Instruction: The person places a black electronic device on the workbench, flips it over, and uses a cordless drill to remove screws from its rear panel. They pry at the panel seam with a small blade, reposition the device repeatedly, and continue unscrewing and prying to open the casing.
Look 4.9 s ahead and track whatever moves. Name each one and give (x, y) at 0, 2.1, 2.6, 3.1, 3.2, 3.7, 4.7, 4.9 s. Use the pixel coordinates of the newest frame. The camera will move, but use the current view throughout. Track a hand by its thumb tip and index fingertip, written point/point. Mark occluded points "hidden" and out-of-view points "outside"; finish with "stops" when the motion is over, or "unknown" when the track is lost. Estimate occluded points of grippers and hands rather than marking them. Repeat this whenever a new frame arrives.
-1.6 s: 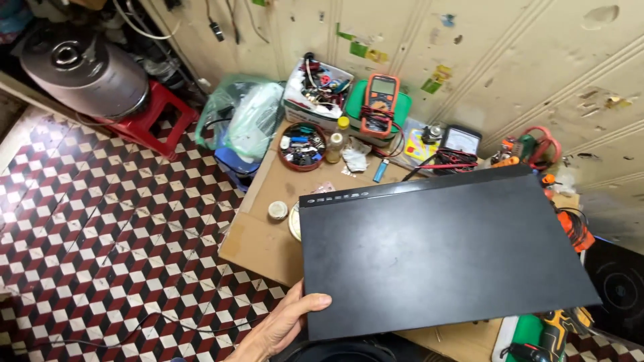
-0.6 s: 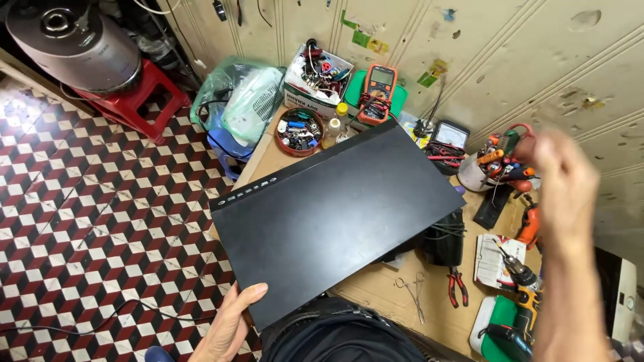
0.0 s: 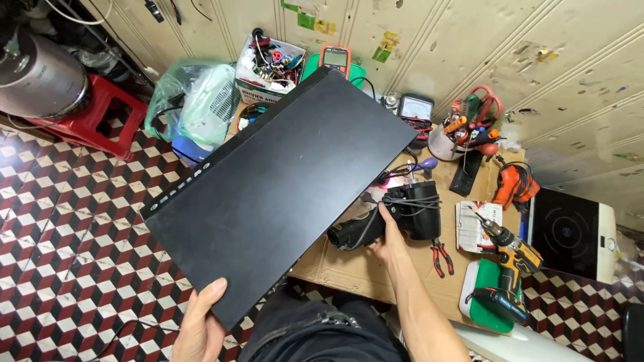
black DVD player: (280, 191) hidden hidden (373, 197) (389, 206) (392, 214) (405, 221) (397, 228)
black appliance with wrapped cord: (392, 216) (610, 245) (614, 254) (590, 244) stops
right hand: (382, 205)/(373, 212) (616, 229)/(604, 240) (611, 236)/(609, 248) (621, 239)/(624, 238) (565, 235)/(562, 231) (458, 220)/(471, 230) (520, 254)/(503, 239) (514, 260)/(494, 250)

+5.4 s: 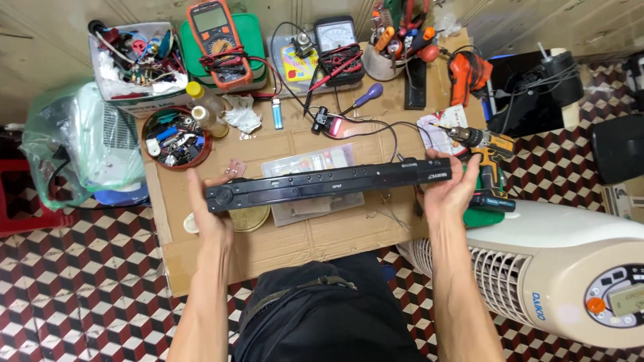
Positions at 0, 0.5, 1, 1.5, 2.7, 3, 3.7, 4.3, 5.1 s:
black DVD player: (330, 183) (334, 186) (335, 190) (335, 191) (335, 192) (335, 193) (336, 197) (330, 196) (348, 185)
left hand: (189, 177)/(222, 189) (210, 182)/(234, 182) (207, 185)/(234, 185) (196, 195)/(230, 188) (233, 233)/(215, 199) (237, 235)/(221, 204) (232, 222)/(208, 207) (225, 210)/(212, 199) (345, 205)/(337, 175)
right hand: (474, 159)/(440, 162) (462, 161)/(438, 156) (462, 169)/(436, 163) (456, 165)/(433, 159) (460, 162)/(433, 158) (461, 163)/(432, 158) (462, 167)/(436, 162) (463, 163)/(434, 159) (453, 160)/(423, 158)

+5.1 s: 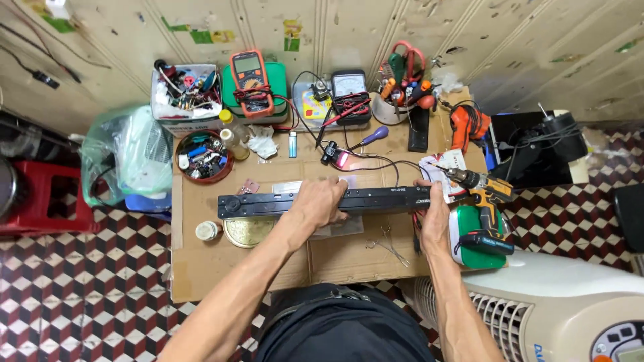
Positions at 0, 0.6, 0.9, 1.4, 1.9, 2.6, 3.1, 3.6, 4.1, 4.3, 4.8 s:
black DVD player: (347, 200) (309, 174) (293, 211) (312, 204) (319, 208) (317, 208) (314, 208) (312, 215) (314, 194) (314, 193) (334, 203)
small black and pink gadget: (336, 156) (336, 156) (336, 156) (336, 156) (339, 145) (402, 122) (397, 116) (398, 114) (381, 135) stops
left hand: (343, 217)/(338, 189) (308, 192)/(289, 178) (279, 224)/(263, 214) (304, 235)/(297, 230) (314, 232)/(311, 253) (305, 235)/(311, 244) (306, 231)/(310, 237) (307, 230)/(307, 236) (304, 225)/(308, 236) (305, 221)/(311, 229) (307, 223)/(304, 217)
right hand: (442, 186)/(417, 185) (391, 242)/(379, 245) (391, 215)/(371, 221) (376, 153)/(376, 155) (331, 145)/(344, 146) (404, 122)/(397, 132) (397, 121)/(402, 121) (388, 131)/(406, 123) (401, 181)/(409, 166) (394, 208)/(393, 208) (403, 241)/(403, 241)

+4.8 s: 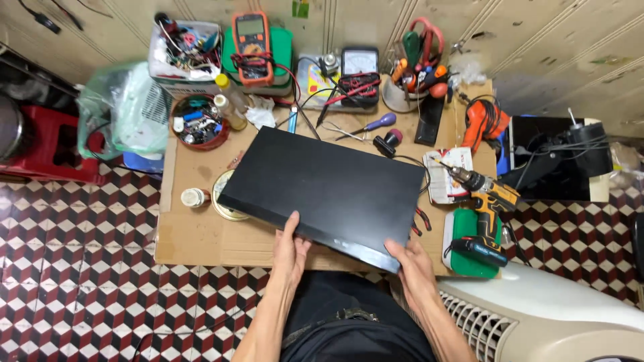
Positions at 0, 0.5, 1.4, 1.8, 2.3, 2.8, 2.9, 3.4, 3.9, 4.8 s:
black DVD player: (324, 196) (371, 222) (290, 171) (266, 173) (263, 173) (292, 175) (291, 175) (288, 191) (294, 196) (296, 192)
yellow and black cordless drill: (490, 203) (490, 203) (490, 203) (490, 203) (481, 190) (562, 218) (567, 222) (512, 161) (496, 151) (491, 135)
left hand: (293, 215)/(292, 207) (305, 191)/(320, 192) (290, 238)/(275, 181) (251, 228)/(242, 177) (276, 185)/(247, 156) (305, 186)/(293, 149) (308, 186)/(296, 149) (322, 199)/(312, 157) stops
right hand: (391, 243)/(392, 241) (447, 200)/(405, 198) (272, 188)/(311, 174) (427, 198)/(438, 192) (466, 209)/(476, 206) (547, 234)/(523, 212) (584, 235)/(534, 203) (484, 167)/(484, 154) (465, 167)/(466, 156) (467, 159)/(469, 139)

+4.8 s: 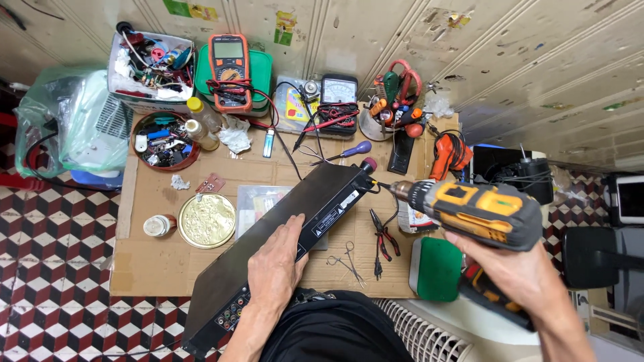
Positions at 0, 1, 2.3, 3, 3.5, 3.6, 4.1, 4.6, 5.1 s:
black DVD player: (277, 249) (256, 249) (272, 233) (266, 238) (265, 238) (266, 237) (258, 243) (257, 247) (248, 246)
yellow and black cordless drill: (478, 221) (428, 141) (451, 215) (376, 225) (352, 210) (322, 201) (301, 201) (328, 215) (402, 213)
left hand: (306, 256)/(299, 216) (332, 188)/(324, 160) (333, 154)/(329, 147) (297, 207)/(293, 193) (298, 208)/(295, 195) (299, 207)/(296, 194) (299, 208)/(295, 195) (296, 209)/(294, 197) (289, 210)/(284, 202)
right hand: (451, 234)/(453, 212) (407, 184)/(394, 155) (438, 245)/(439, 224) (387, 246)/(387, 223) (376, 230)/(373, 208) (358, 227)/(351, 203) (350, 231)/(342, 204) (362, 239)/(361, 215) (411, 247)/(408, 231)

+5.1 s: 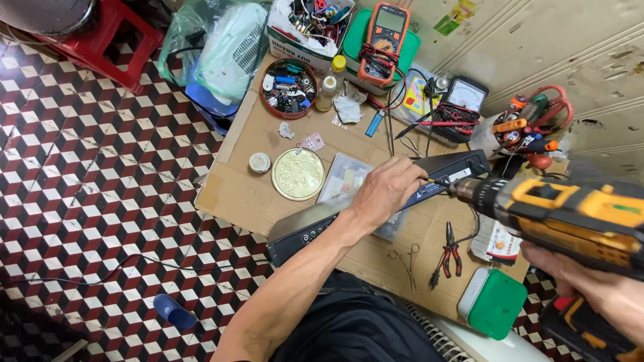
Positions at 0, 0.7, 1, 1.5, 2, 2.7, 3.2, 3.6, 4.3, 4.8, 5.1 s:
black DVD player: (372, 204) (383, 196) (383, 196) (383, 196) (383, 196) (378, 207) (381, 199) (370, 203) (366, 200) (372, 202) (379, 206)
yellow and black cordless drill: (579, 226) hidden hidden hidden (516, 323) (464, 294) (402, 257) (389, 245) (402, 242) (449, 260) (495, 290)
left hand: (421, 186)/(421, 176) (306, 172)/(305, 170) (303, 159)/(297, 151) (299, 135)/(300, 134) (306, 186)/(304, 168) (336, 243)/(328, 216) (338, 241)/(329, 212) (334, 229)/(329, 215) (331, 226)/(326, 219) (331, 227)/(326, 220) (335, 230)/(328, 216)

